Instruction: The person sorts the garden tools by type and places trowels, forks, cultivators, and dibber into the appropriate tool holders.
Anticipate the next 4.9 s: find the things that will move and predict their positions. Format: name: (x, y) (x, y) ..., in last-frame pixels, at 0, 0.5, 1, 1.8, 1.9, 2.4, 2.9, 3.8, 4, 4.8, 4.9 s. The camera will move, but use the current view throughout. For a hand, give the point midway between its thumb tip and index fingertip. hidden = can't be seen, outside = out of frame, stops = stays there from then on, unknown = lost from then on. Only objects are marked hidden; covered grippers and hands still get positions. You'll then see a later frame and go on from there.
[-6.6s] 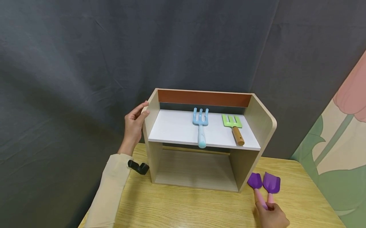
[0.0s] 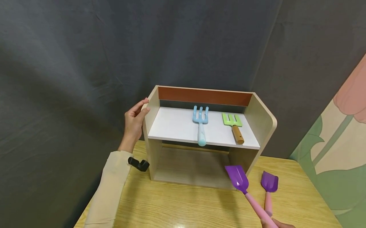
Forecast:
purple toy shovel with pink handle: hidden hidden hidden (234, 176) (233, 176) (234, 174) (231, 174) (228, 174) (227, 175) stops

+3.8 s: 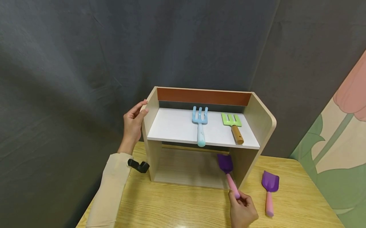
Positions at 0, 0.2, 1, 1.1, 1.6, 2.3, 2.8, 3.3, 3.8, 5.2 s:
purple toy shovel with pink handle: (228, 175) (228, 175) (226, 174) (225, 174) (225, 175) (223, 176) (222, 175) (222, 174) (221, 172) (221, 171)
right hand: (240, 191) (239, 191) (237, 188) (237, 188) (235, 188) (233, 190) (231, 188) (231, 188) (230, 187) (229, 186)

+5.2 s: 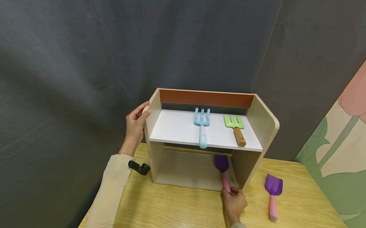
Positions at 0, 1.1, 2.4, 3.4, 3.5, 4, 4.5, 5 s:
right hand: (231, 189) (231, 189) (236, 189) (247, 193) (248, 193) (256, 194) (268, 195) (274, 197)

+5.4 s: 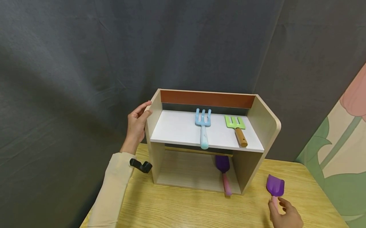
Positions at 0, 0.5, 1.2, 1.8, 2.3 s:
right hand: (280, 200) (282, 202) (280, 205) (277, 208) (276, 208)

